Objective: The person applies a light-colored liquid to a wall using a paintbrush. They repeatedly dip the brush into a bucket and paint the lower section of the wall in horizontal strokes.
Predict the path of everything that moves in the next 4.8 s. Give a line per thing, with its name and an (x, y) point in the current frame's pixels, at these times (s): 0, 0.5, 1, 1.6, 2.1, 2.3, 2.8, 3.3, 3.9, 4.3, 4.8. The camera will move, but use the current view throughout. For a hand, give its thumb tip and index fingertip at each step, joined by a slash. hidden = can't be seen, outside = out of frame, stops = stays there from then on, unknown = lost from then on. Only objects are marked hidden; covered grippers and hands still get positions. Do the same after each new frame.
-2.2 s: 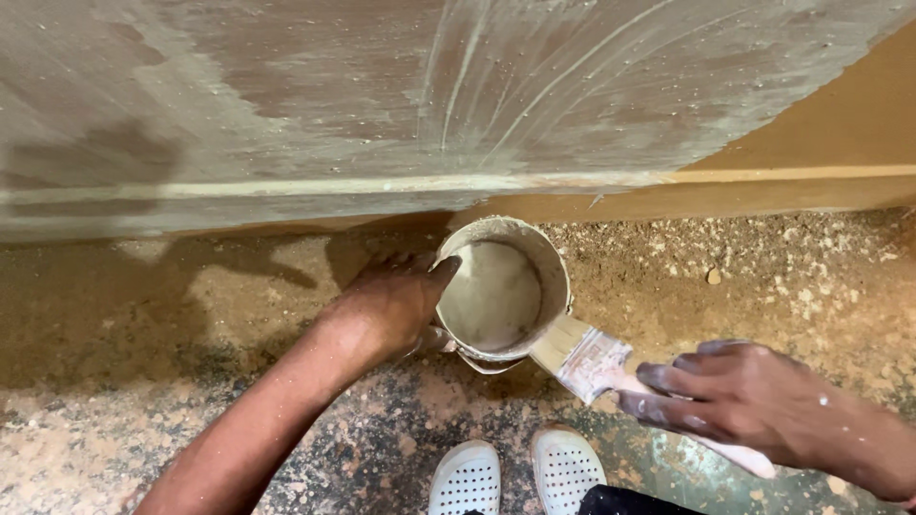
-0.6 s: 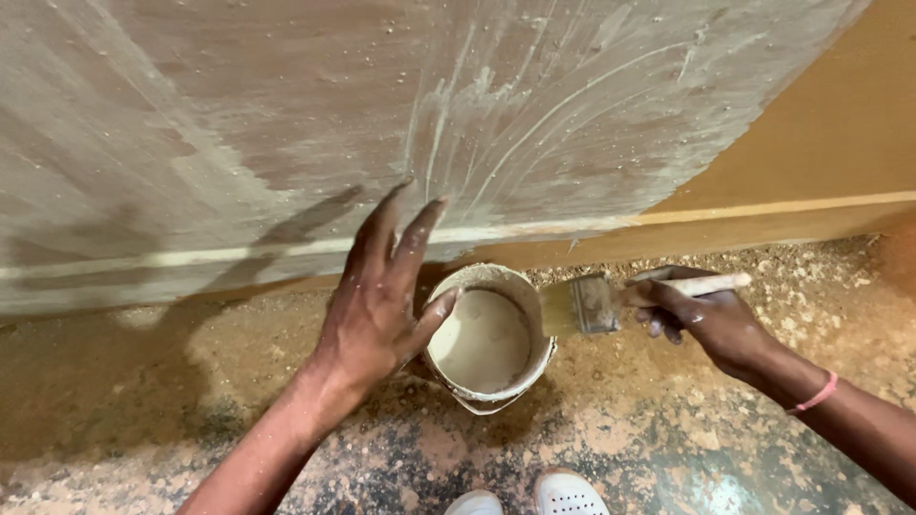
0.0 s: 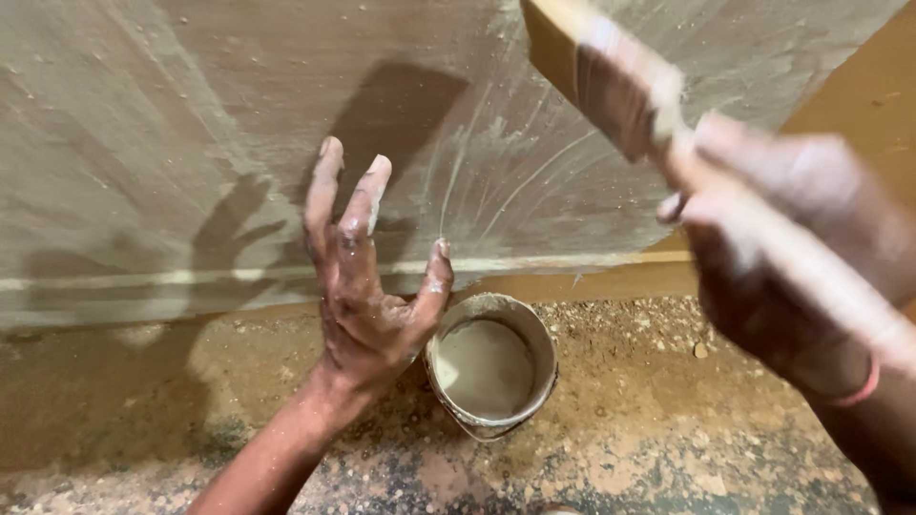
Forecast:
paintbrush with pale handle: (701, 172) outside (844, 8) outside outside outside (911, 22) outside (653, 162) outside (879, 180)
left hand: (433, 244)/(380, 174) (439, 248)/(382, 173) (427, 245)/(367, 169) (429, 252)/(371, 171) (427, 255)/(373, 175) (414, 252)/(356, 173) (451, 262)/(408, 177) (435, 248)/(362, 162) (422, 218)/(363, 151) (415, 214)/(356, 149) (407, 216)/(348, 151)
right hand: (709, 218)/(690, 186) (870, 30)/(804, 14) (896, 109)/(850, 84) (912, 48)/(904, 16) outside outside (718, 88)/(746, 73) (814, 144)/(849, 138) (646, 200)/(650, 199) (915, 255)/(903, 227) (787, 245)/(805, 224)

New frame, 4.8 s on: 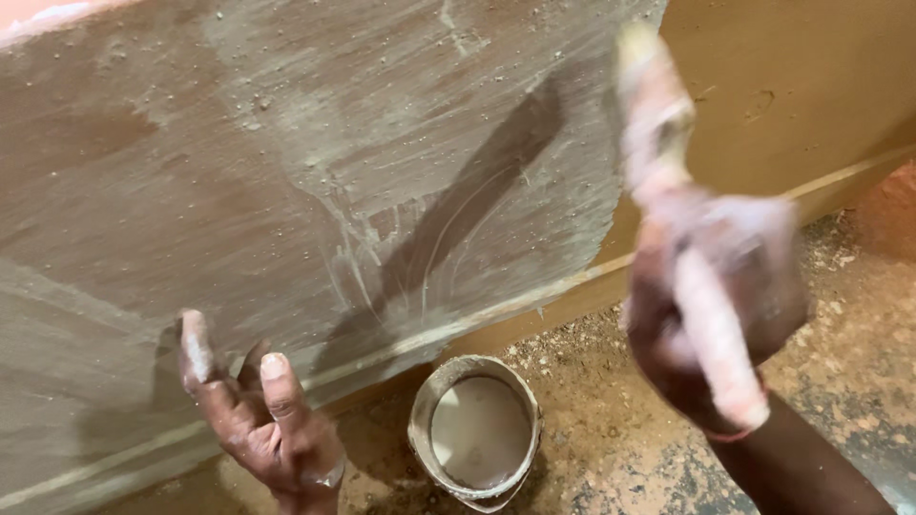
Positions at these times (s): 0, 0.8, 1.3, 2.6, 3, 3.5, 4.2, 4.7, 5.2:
paintbrush with pale handle: (670, 197) (479, 258) (467, 248) (667, 231) (569, 278) (550, 239) (420, 360) (575, 250) (502, 305)
left hand: (271, 363)/(197, 321) (269, 368)/(191, 328) (253, 377)/(178, 334) (255, 361)/(194, 321) (255, 360)/(196, 324) (275, 355)/(207, 313) (280, 367)/(225, 316) (278, 367)/(227, 315) (271, 371)/(225, 318)
right hand: (613, 285)/(628, 254) (454, 302)/(467, 282) (498, 276)/(497, 275) (704, 240)/(708, 226) (578, 319)/(585, 307) (557, 270)/(567, 256) (441, 418)/(420, 393) (601, 265)/(592, 257) (535, 337)/(528, 324)

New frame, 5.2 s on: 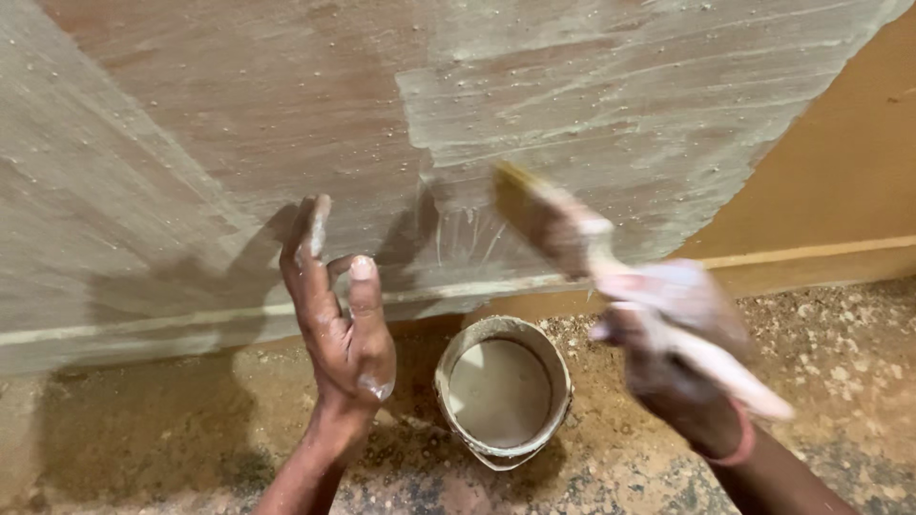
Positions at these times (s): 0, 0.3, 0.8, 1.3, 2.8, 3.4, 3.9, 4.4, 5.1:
paintbrush with pale handle: (604, 269) (640, 220) (827, 256) (785, 261) (739, 274) (610, 285) (772, 256) (503, 274) (558, 289)
left hand: (359, 269)/(320, 206) (337, 276)/(300, 218) (390, 256)/(361, 195) (351, 269)/(313, 211) (411, 279)/(357, 213) (386, 282)/(329, 215) (383, 286)/(337, 214) (370, 293)/(328, 226) (389, 288)/(344, 214)
right hand: (633, 309)/(626, 295) (676, 245)/(670, 242) (912, 314)/(908, 308) (786, 289)/(789, 291) (728, 302)/(731, 304) (623, 317)/(625, 311) (760, 295)/(786, 289) (531, 313)/(537, 300) (579, 318)/(578, 294)

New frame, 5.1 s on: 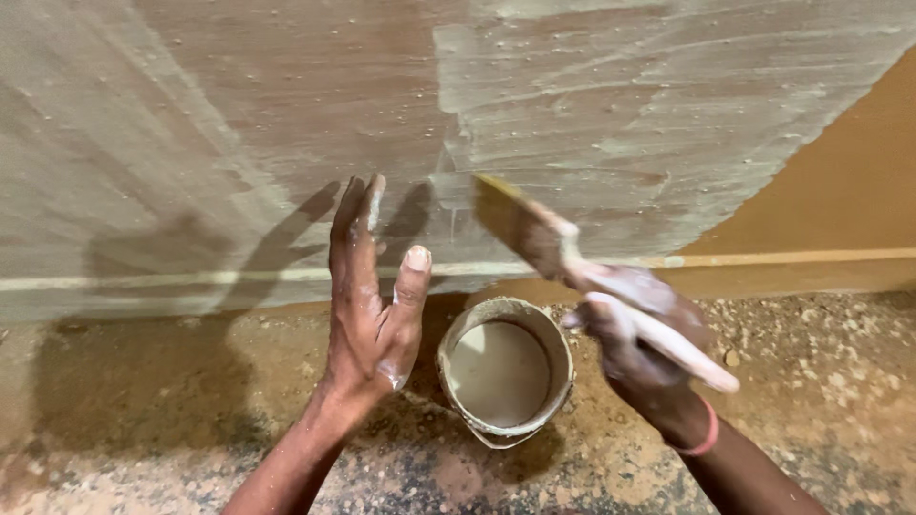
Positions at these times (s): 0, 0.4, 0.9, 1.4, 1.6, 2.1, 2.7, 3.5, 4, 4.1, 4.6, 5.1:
paintbrush with pale handle: (580, 272) (660, 224) (654, 250) (772, 191) (906, 256) (692, 261) (803, 253) (729, 244) (730, 249) (747, 261) (654, 273) (817, 267)
left hand: (414, 259)/(371, 185) (392, 270)/(345, 187) (406, 269)/(364, 180) (397, 269)/(369, 190) (435, 264)/(426, 192) (428, 278)/(425, 208) (453, 271)/(452, 202) (449, 277)/(445, 206) (466, 278)/(464, 205) (467, 275)/(463, 208) (464, 276)/(463, 211) (461, 271)/(461, 208)
right hand: (599, 301)/(599, 278) (688, 240)/(677, 219) (690, 290)/(681, 248) (809, 224)/(774, 204) (901, 294)/(871, 278) (674, 285)/(671, 285) (773, 281)/(782, 257) (723, 271)/(725, 256) (746, 272)/(745, 264) (739, 287)/(740, 275) (656, 299)/(655, 286) (794, 287)/(791, 268)

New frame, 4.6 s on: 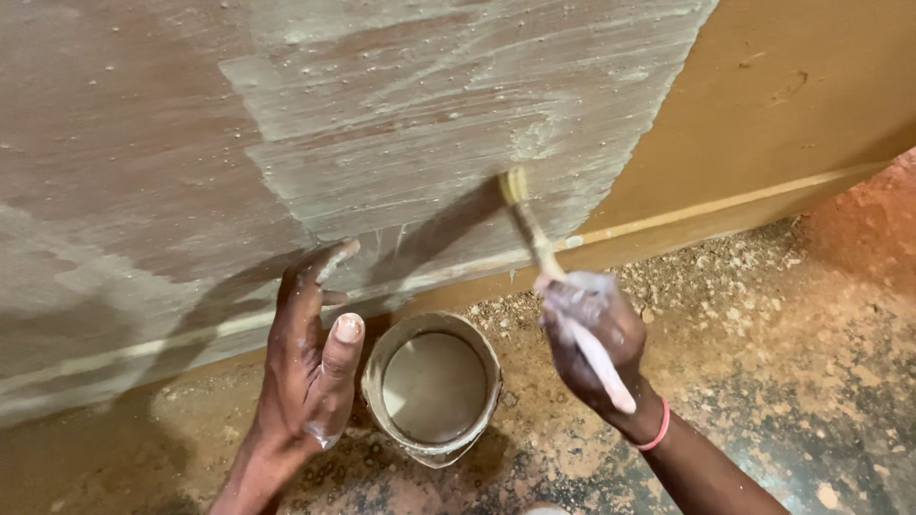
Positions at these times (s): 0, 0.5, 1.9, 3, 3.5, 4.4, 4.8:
paintbrush with pale handle: (552, 275) (689, 249) (645, 266) (504, 299) (630, 280) (600, 290) (534, 314)
left hand: (343, 325)/(346, 247) (339, 319)/(344, 244) (342, 328)/(348, 243) (325, 328)/(322, 249) (370, 322)/(366, 246) (440, 316)/(405, 254) (451, 324)/(421, 259)
right hand: (558, 301)/(556, 287) (673, 271)/(669, 253) (630, 289)/(629, 274) (519, 324)/(515, 312) (614, 298)/(615, 282) (581, 308)/(579, 297) (544, 334)/(541, 320)

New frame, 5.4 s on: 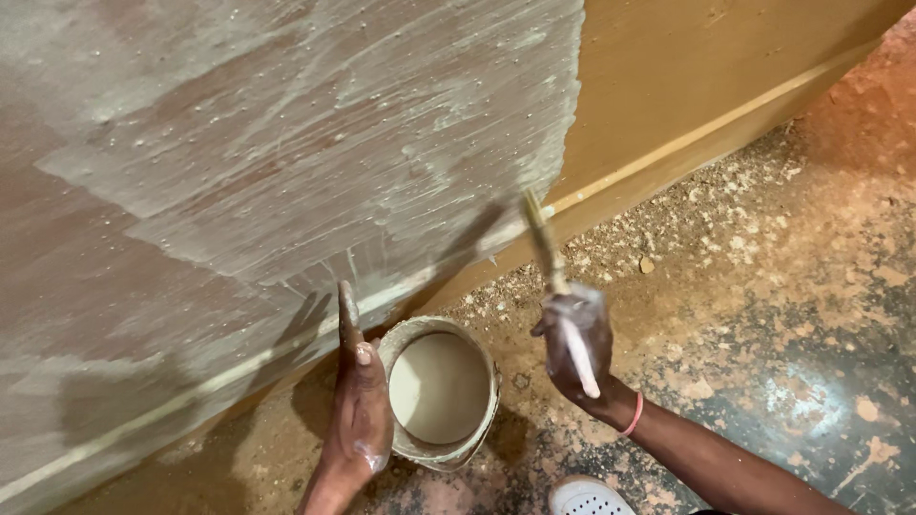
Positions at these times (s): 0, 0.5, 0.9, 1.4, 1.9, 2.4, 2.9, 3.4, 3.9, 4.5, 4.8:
paintbrush with pale handle: (558, 289) (565, 292) (556, 294) (558, 277) (543, 284) (556, 265) (519, 257) (487, 313) (474, 331) (481, 333) (459, 370)
left hand: (364, 351)/(340, 291) (360, 352)/(338, 290) (354, 352)/(339, 290) (347, 354)/(333, 291) (333, 358)/(321, 293) (321, 366)/(316, 298) (317, 374)/(310, 303) (325, 367)/(316, 299) (321, 371)/(314, 300) (358, 401)/(319, 312) (354, 410)/(327, 319)
right hand: (547, 311)/(542, 300) (551, 302)/(549, 292) (547, 310)/(544, 298) (530, 304)/(529, 293) (514, 315)/(520, 295) (526, 306)/(527, 287) (527, 284)/(519, 269) (504, 339)/(502, 313) (493, 350)/(488, 341) (485, 354)/(481, 349) (470, 388)/(456, 378)

